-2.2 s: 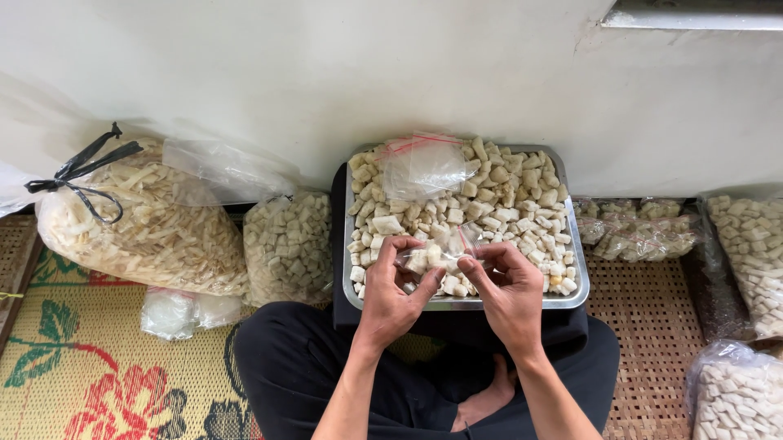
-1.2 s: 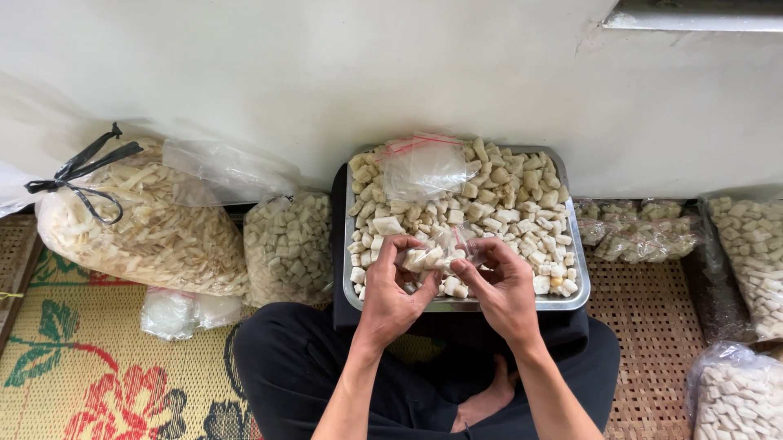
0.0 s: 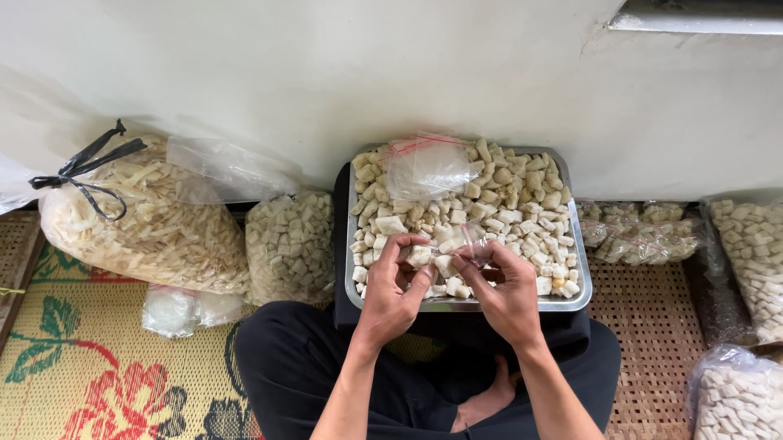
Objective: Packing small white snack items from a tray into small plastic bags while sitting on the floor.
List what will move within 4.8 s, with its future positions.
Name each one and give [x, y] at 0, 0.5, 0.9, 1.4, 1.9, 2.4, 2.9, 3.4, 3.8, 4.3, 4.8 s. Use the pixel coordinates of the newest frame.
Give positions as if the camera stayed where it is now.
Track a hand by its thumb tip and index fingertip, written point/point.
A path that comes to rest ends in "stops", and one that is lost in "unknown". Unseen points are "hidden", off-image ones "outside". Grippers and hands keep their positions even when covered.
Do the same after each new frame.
small clear zip bag with red strip, holding snacks: [445, 251] [443, 253] [433, 264] [436, 257] [436, 257] [437, 257] [436, 255] [442, 255] [442, 256] [439, 259] [442, 267]
small white snack piece: hidden hidden hidden hidden hidden hidden [504, 215] [504, 219] [472, 250] hidden hidden
left hand: [427, 267]/[425, 245] [433, 281]/[432, 243] [445, 289]/[436, 235] [441, 276]/[428, 226] [441, 280]/[431, 229] [453, 279]/[423, 224] [448, 275]/[422, 221] [450, 277]/[428, 225] [452, 276]/[432, 225] [452, 278]/[438, 226] [452, 279]/[443, 224]
right hand: [453, 262]/[455, 259] [455, 261]/[464, 262] [442, 269]/[446, 267] [447, 263]/[448, 262] [449, 264]/[450, 263] [453, 262]/[452, 262] [527, 234]/[521, 224] [502, 225]/[512, 211] [480, 257]/[482, 236] [452, 259]/[462, 265] [435, 267]/[444, 251]

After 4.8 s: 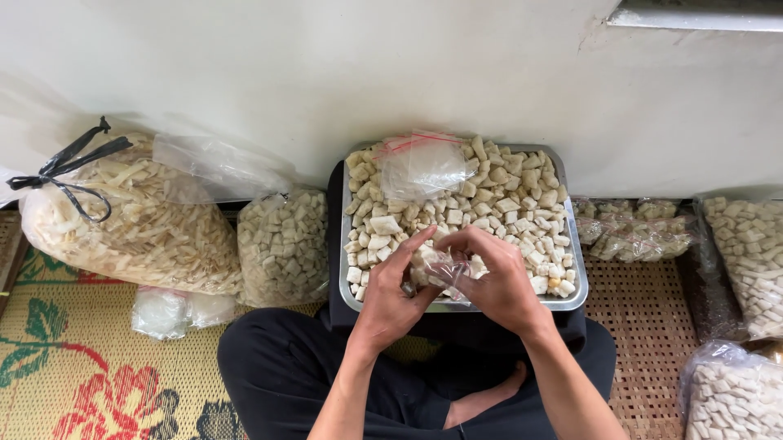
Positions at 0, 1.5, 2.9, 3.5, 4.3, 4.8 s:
small clear zip bag with red strip, holding snacks: [437, 266] [441, 272] [442, 265] [463, 272] [454, 266] [454, 260]
left hand: [447, 278]/[437, 222] [445, 287]/[430, 217] [437, 284]/[439, 233] [467, 311]/[456, 241] [457, 298]/[453, 249] [464, 288]/[449, 236]
right hand: [429, 266]/[438, 250] [436, 262]/[435, 241] [465, 279]/[473, 263] [474, 291]/[486, 295] [490, 279]/[482, 281] [491, 253]/[503, 241]

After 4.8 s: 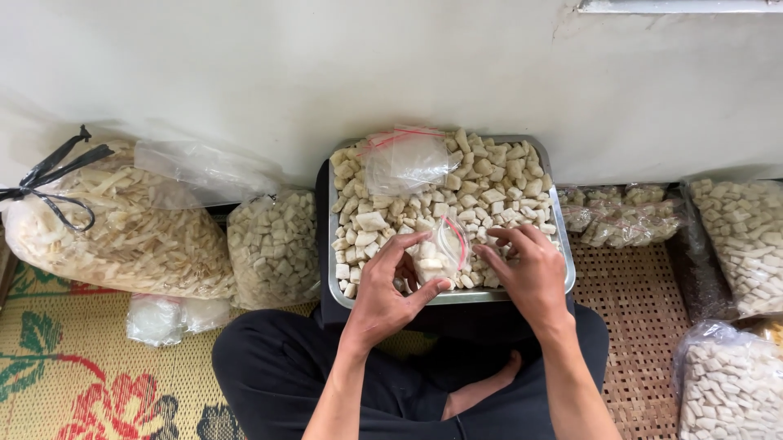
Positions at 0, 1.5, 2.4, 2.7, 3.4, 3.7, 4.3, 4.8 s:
small white snack piece: hidden hidden hidden hidden [488, 234] [475, 241] [454, 257] hidden
right hand: [478, 246]/[489, 234] [453, 278]/[456, 267] [471, 250]/[466, 241] [508, 250]/[504, 240] [495, 237]/[499, 226] [481, 252]/[488, 237] [468, 260]/[468, 249] [449, 267]/[452, 263]

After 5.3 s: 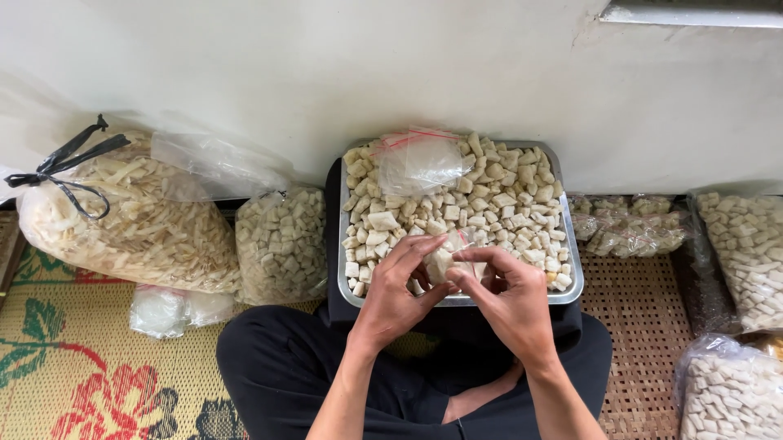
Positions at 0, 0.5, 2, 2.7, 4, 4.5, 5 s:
left hand: [454, 284]/[450, 233] [456, 285]/[449, 232] [456, 285]/[441, 229] [445, 269]/[429, 228] [452, 274]/[439, 231] [450, 277]/[444, 237] [452, 278]/[447, 236]
right hand: [452, 272]/[457, 260] [460, 260]/[464, 260] [471, 252]/[467, 254] [496, 258]/[497, 252] [473, 253]/[473, 243] [470, 250]/[464, 243] [460, 252]/[460, 255]

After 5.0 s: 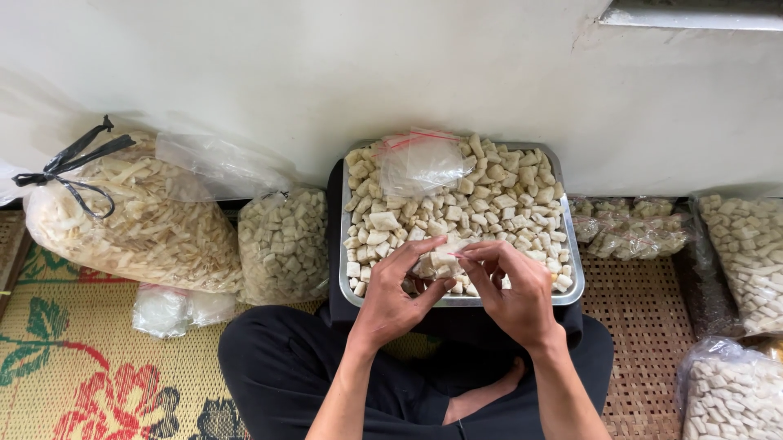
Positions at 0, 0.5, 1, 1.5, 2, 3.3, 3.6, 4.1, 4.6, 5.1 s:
right hand: [461, 253]/[462, 256] [449, 258]/[455, 262] [454, 253]/[455, 255] [450, 258]/[457, 264] [453, 260]/[460, 241] [514, 248]/[511, 239] [522, 248]/[526, 229] [483, 248]/[488, 236] [477, 261]/[479, 259] [470, 269]/[462, 262]

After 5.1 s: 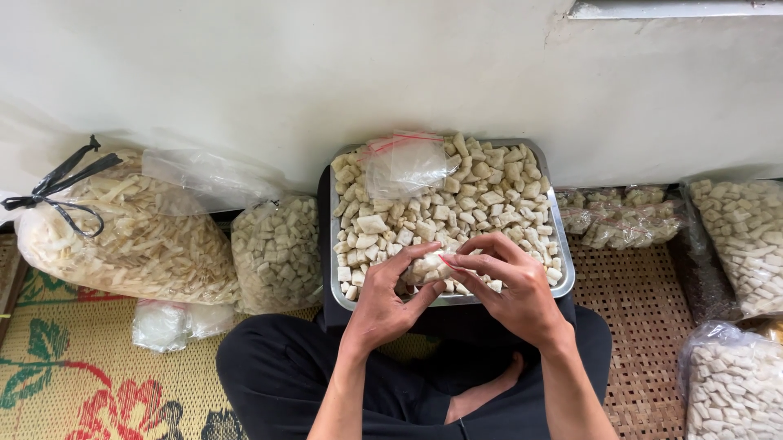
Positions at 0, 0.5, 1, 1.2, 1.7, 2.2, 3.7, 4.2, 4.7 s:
left hand: [446, 281]/[444, 241] [445, 280]/[437, 234] [433, 276]/[426, 227] [434, 273]/[427, 228] [435, 271]/[428, 230] [436, 272]/[434, 239] [445, 282]/[433, 236] [434, 279]/[433, 240] [446, 289]/[433, 236]
right hand: [455, 269]/[447, 262] [454, 262]/[456, 263] [458, 258]/[453, 259] [457, 255]/[455, 257] [453, 259]/[453, 258] [456, 258]/[455, 266] [453, 255]/[456, 252] [455, 272]/[462, 262] [453, 266]/[465, 268]

